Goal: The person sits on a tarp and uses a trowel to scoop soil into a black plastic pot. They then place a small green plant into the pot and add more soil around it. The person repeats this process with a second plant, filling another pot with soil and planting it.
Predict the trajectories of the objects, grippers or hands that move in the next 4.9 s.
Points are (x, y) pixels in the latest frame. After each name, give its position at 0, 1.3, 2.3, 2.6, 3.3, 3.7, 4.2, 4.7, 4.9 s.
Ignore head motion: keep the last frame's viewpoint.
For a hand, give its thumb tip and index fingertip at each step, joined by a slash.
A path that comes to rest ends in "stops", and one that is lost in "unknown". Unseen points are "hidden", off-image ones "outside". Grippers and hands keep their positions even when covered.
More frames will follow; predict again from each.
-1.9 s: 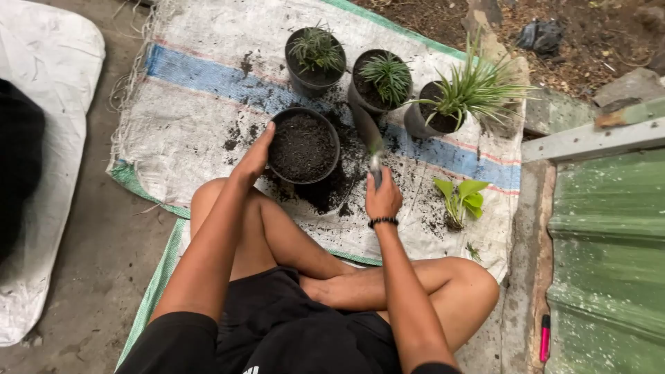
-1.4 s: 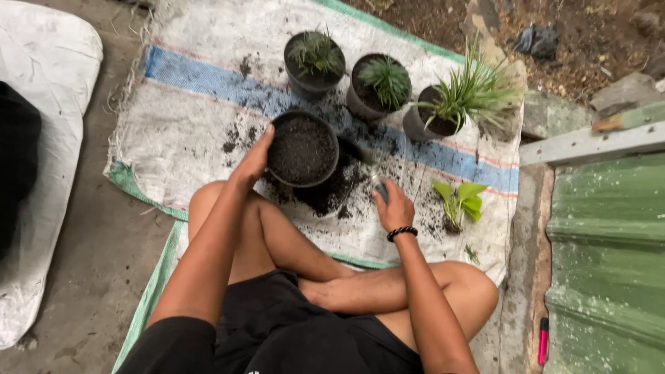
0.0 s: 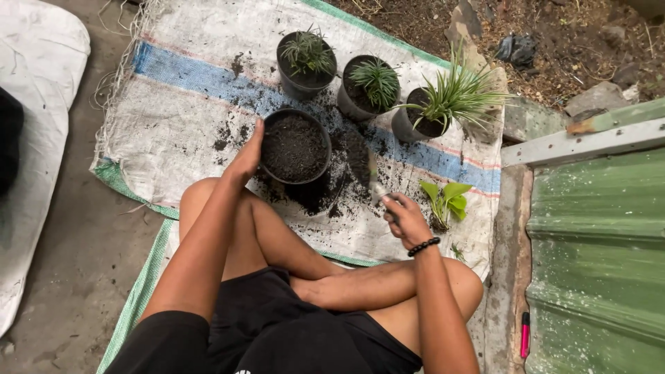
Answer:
black plastic pot of soil: (295, 146) (293, 150) (294, 146) (266, 120) (264, 119) (269, 125) (289, 142) stops
metal garden trowel: (367, 175) (314, 163) (373, 183) (342, 208) (332, 199) (324, 172) (373, 180) (328, 150) (325, 148)
left hand: (274, 110)/(275, 121) (261, 114)/(267, 126) (273, 114)/(272, 125) (224, 102)/(235, 112) (225, 103)/(228, 113) (238, 106)/(237, 118) (262, 119)/(256, 127) (255, 117)/(257, 126) (255, 116)/(258, 126)
right hand: (385, 196)/(383, 196) (330, 197)/(332, 193) (382, 208)/(381, 208) (378, 220)/(373, 223) (358, 200)/(356, 202) (340, 182)/(343, 178) (404, 190)/(407, 187) (360, 152)/(363, 148) (358, 149)/(362, 145)

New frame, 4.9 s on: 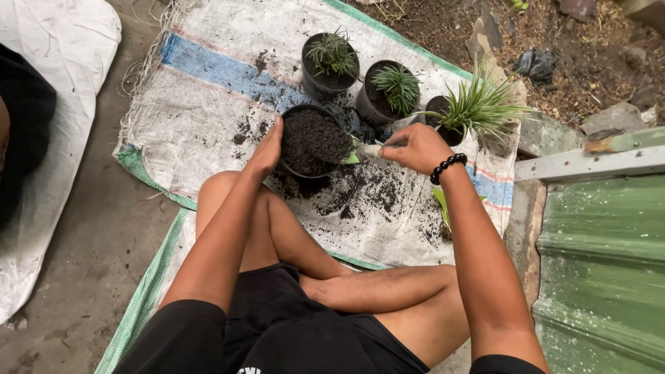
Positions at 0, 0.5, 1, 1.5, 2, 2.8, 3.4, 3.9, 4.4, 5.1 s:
metal garden trowel: (347, 149) (355, 141) (375, 147) (329, 153) (333, 160) (340, 155) (342, 149) (325, 166) (335, 165) (344, 147)
left hand: (280, 112)/(279, 122) (281, 111)/(281, 122) (282, 112)/(281, 122) (277, 110)/(279, 121) (290, 103)/(292, 114) (278, 112)/(280, 123) (286, 113)/(285, 124) (289, 107)/(289, 122) (291, 107)/(290, 122) (283, 113)/(281, 127)
right hand: (381, 152)/(384, 149) (386, 138)/(394, 138) (409, 150)/(417, 149) (361, 167)/(362, 165) (368, 172)/(371, 166) (374, 168)/(373, 166) (372, 166)/(373, 166) (356, 182)/(357, 180) (368, 183)/(369, 179) (372, 166)/(374, 165)

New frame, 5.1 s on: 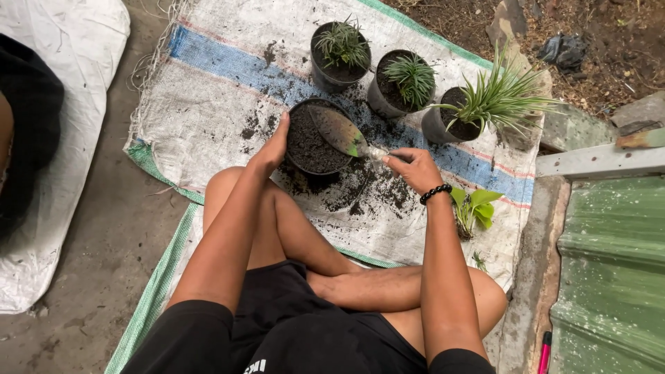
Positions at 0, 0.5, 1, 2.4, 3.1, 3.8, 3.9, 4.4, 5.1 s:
black plastic pot of soil: (319, 137) (317, 136) (321, 134) (390, 182) (384, 179) (382, 181) (382, 183) (384, 183) (392, 182)
metal garden trowel: (353, 141) (329, 146) (424, 200) (465, 181) stops
left hand: (290, 107)/(289, 121) (276, 98)/(284, 115) (285, 113)/(288, 120) (392, 179)/(373, 152) (370, 169)/(370, 148) (372, 176)/(383, 144) (373, 163)/(383, 144) (375, 161)/(386, 146) (367, 193)/(376, 188)
right hand: (382, 161)/(385, 159) (358, 165)/(360, 165) (426, 221)/(427, 225) (396, 187)/(411, 183) (395, 184)/(413, 175) (392, 183)/(403, 154) (392, 182)/(404, 152) (395, 185)/(406, 154) (388, 220)/(387, 188)

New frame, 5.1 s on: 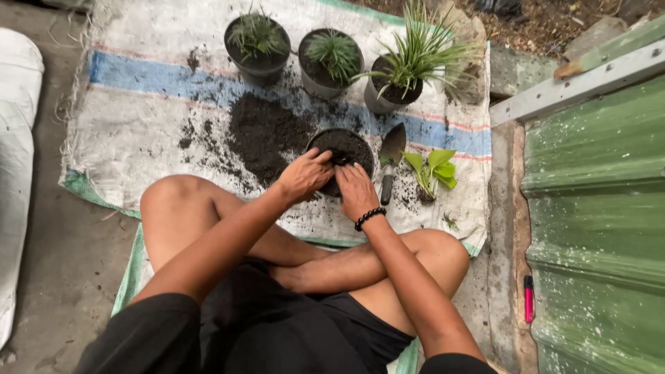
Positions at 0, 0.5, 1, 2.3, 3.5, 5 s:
left hand: (321, 176)/(329, 169) (324, 177)/(332, 171) (324, 177)/(327, 172) (328, 157)/(328, 122) (324, 157)/(314, 129) (308, 194)/(325, 166)
right hand: (346, 198)/(337, 166) (343, 199)/(340, 171) (346, 192)/(337, 175) (342, 154)/(350, 124) (341, 160)/(357, 135) (342, 197)/(337, 162)

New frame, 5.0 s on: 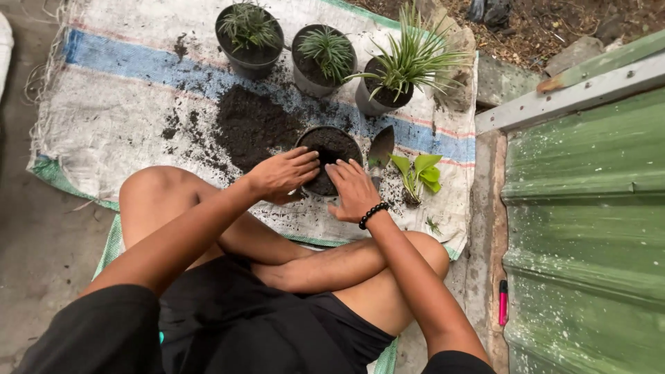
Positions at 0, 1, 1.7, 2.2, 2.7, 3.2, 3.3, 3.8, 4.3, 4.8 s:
left hand: (297, 198)/(314, 171) (305, 180)/(313, 173) (319, 167)/(322, 115) (308, 154)/(316, 128) (312, 156)/(309, 126) (311, 164)/(301, 131) (309, 162)/(300, 131) (309, 154)/(301, 122) (310, 180)/(310, 173) (329, 175)/(321, 173)
right hand: (331, 203)/(327, 167) (333, 197)/(326, 175) (334, 162)/(352, 121) (330, 165)/(340, 137) (335, 165)/(345, 148) (327, 164)/(344, 150) (330, 166)/(345, 153) (354, 157)/(365, 138) (330, 197)/(325, 172) (413, 183)/(427, 185)

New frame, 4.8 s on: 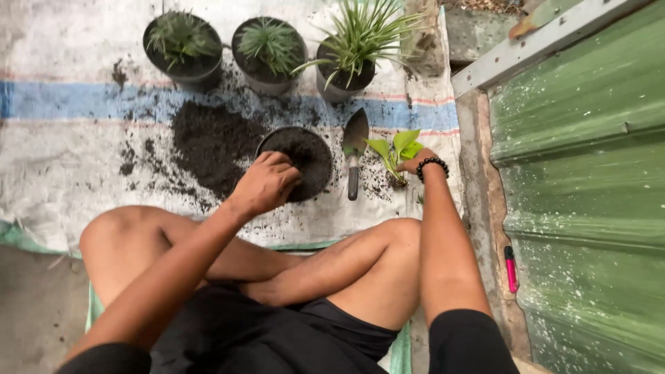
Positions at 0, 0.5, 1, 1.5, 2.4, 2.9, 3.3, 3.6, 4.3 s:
small plant with broad lime-green leaves: (395, 155) (399, 148) (370, 122) (290, 164) (266, 160) (308, 159) (316, 163) (309, 155) (311, 159)
left hand: (299, 182)/(291, 180) (291, 183)/(298, 162) (279, 184)/(281, 161) (275, 182)/(279, 162) (253, 143)/(242, 122) (293, 149)/(290, 131) (298, 155)/(298, 144) (295, 152)/(295, 140) (288, 169)/(293, 128)
right hand: (396, 167)/(411, 166) (387, 164)/(399, 161) (349, 145)/(363, 114) (318, 186)/(326, 167) (279, 177)/(288, 167) (303, 163)/(317, 153) (323, 168)/(328, 161) (336, 182)/(334, 154) (312, 161)/(320, 154)

